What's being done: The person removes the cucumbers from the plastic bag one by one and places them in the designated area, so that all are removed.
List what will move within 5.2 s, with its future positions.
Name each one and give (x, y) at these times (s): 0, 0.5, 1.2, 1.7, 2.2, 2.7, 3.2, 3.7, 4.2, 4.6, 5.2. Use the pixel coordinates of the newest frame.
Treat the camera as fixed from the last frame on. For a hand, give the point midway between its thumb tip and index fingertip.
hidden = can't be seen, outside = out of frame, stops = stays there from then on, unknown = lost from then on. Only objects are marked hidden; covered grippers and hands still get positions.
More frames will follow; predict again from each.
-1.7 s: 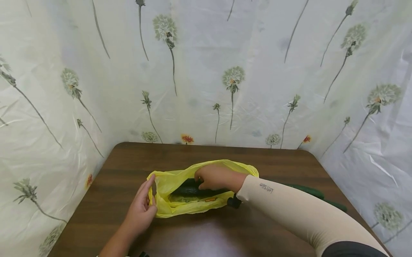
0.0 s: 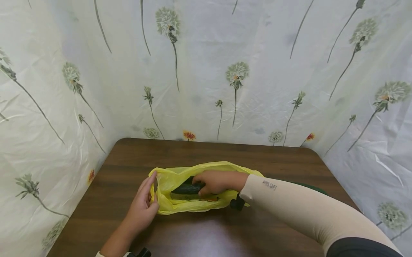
dark green cucumber: (207, 188) (206, 190) (204, 186) (212, 179) (241, 186) (283, 203) (310, 221) (321, 228) (321, 223) (318, 218) (317, 217)
right hand: (203, 187) (209, 190) (207, 184) (212, 177) (238, 184) (275, 198) (299, 215) (312, 225) (309, 219) (307, 215) (306, 216)

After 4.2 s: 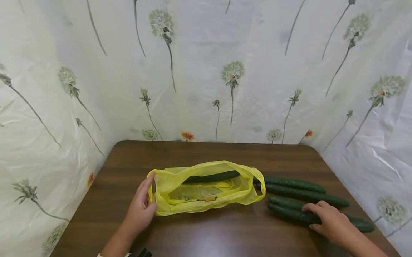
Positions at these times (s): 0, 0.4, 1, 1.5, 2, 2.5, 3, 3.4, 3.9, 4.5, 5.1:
dark green cucumber: (318, 220) (314, 214) (312, 213) (320, 217) stops
right hand: (309, 216) (306, 212) (306, 213) (284, 191) (254, 179) (230, 177) (213, 177) (207, 172) (205, 176) (202, 176) (201, 177)

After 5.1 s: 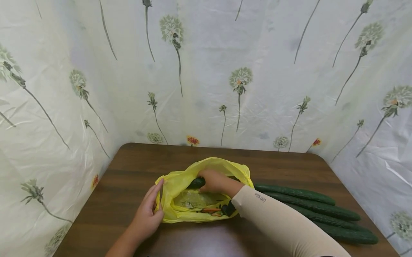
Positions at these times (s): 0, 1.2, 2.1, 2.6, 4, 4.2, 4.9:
yellow plastic bag: (203, 193) (200, 192) (196, 187) (196, 191) (196, 194) (196, 191) (198, 189)
dark green cucumber with tapered tip: (212, 182) (211, 186) (211, 187) (208, 182) (179, 194) (178, 203) (196, 229)
left hand: (172, 191) (163, 186) (156, 184) (157, 184) (164, 182) (166, 182) (160, 185)
right hand: (205, 182) (207, 187) (212, 191) (207, 181) (183, 195) (185, 204) (200, 227)

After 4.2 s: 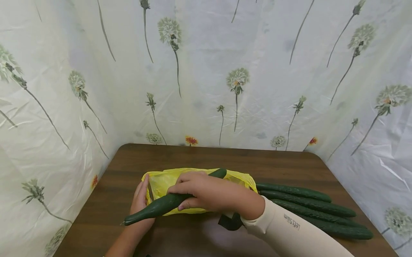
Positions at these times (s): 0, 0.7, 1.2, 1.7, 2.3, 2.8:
dark green cucumber with tapered tip: (176, 198) (192, 221) (224, 221) (260, 226) (296, 226) (306, 224)
left hand: (164, 181) (159, 185) stops
right hand: (183, 202) (199, 225) (223, 222) (255, 227) (285, 222) (298, 219)

